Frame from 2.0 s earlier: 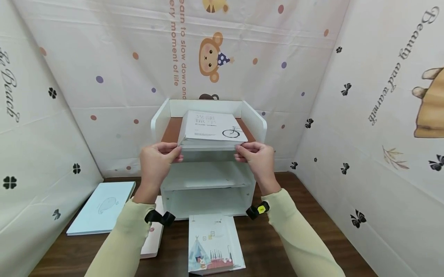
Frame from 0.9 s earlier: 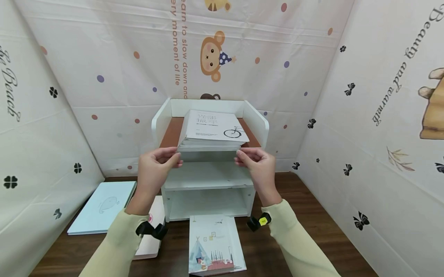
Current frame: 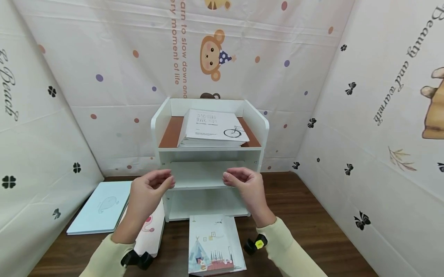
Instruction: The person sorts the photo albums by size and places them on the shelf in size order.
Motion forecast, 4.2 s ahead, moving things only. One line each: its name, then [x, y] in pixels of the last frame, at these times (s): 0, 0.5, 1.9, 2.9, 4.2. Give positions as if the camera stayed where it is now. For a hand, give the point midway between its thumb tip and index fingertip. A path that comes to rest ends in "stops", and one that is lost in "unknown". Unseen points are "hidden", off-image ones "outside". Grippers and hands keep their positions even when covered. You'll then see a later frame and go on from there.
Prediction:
left hand: [172, 177] [168, 195] [134, 222] [121, 226] [116, 232]
right hand: [226, 175] [216, 193] [187, 227] [178, 225] [162, 228]

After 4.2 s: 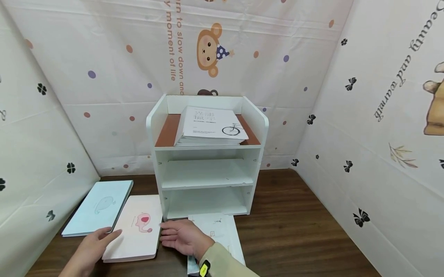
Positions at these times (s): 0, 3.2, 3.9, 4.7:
right hand: [160, 228] [152, 225] [153, 226] [151, 229]

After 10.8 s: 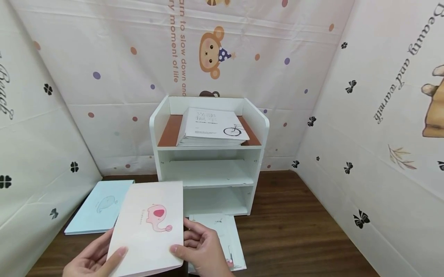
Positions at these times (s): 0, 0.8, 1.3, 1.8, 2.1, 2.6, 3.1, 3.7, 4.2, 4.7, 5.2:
pink elephant photo album: [149, 226] [159, 224] [162, 223] [167, 221] [171, 222] [180, 220] [184, 218] [187, 213] [186, 210] [186, 207] [186, 204]
left hand: [118, 236] [130, 233] [134, 232] [140, 232] [144, 231] [154, 231] [160, 229] [163, 225] [163, 220] [164, 214] [164, 211]
right hand: [174, 235] [184, 232] [188, 231] [192, 231] [197, 232] [206, 230] [212, 228] [212, 224] [211, 219] [210, 215] [209, 212]

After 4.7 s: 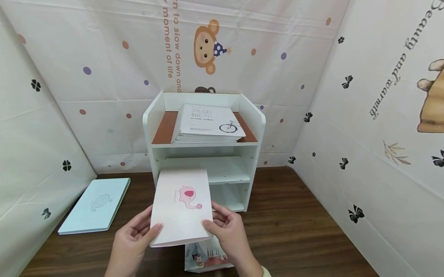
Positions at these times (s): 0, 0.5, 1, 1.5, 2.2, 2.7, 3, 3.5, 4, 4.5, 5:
pink elephant photo album: [182, 205] [182, 203] [181, 198] [181, 196] [181, 194] [181, 193] [182, 192] [182, 191] [181, 190] [182, 188] [182, 185]
left hand: [159, 213] [159, 209] [159, 206] [158, 204] [158, 201] [158, 200] [159, 199] [158, 198] [159, 195] [159, 193] [160, 190]
right hand: [206, 213] [205, 210] [204, 207] [203, 205] [203, 202] [203, 201] [203, 201] [203, 200] [203, 197] [202, 194] [202, 191]

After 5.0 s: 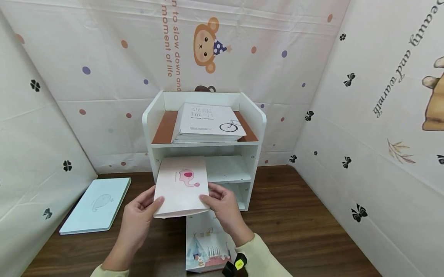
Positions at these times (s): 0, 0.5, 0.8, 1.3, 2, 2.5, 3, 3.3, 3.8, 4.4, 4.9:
pink elephant photo album: [182, 185] [182, 184] [182, 183] [182, 181] [183, 179] [183, 178] [182, 177] stops

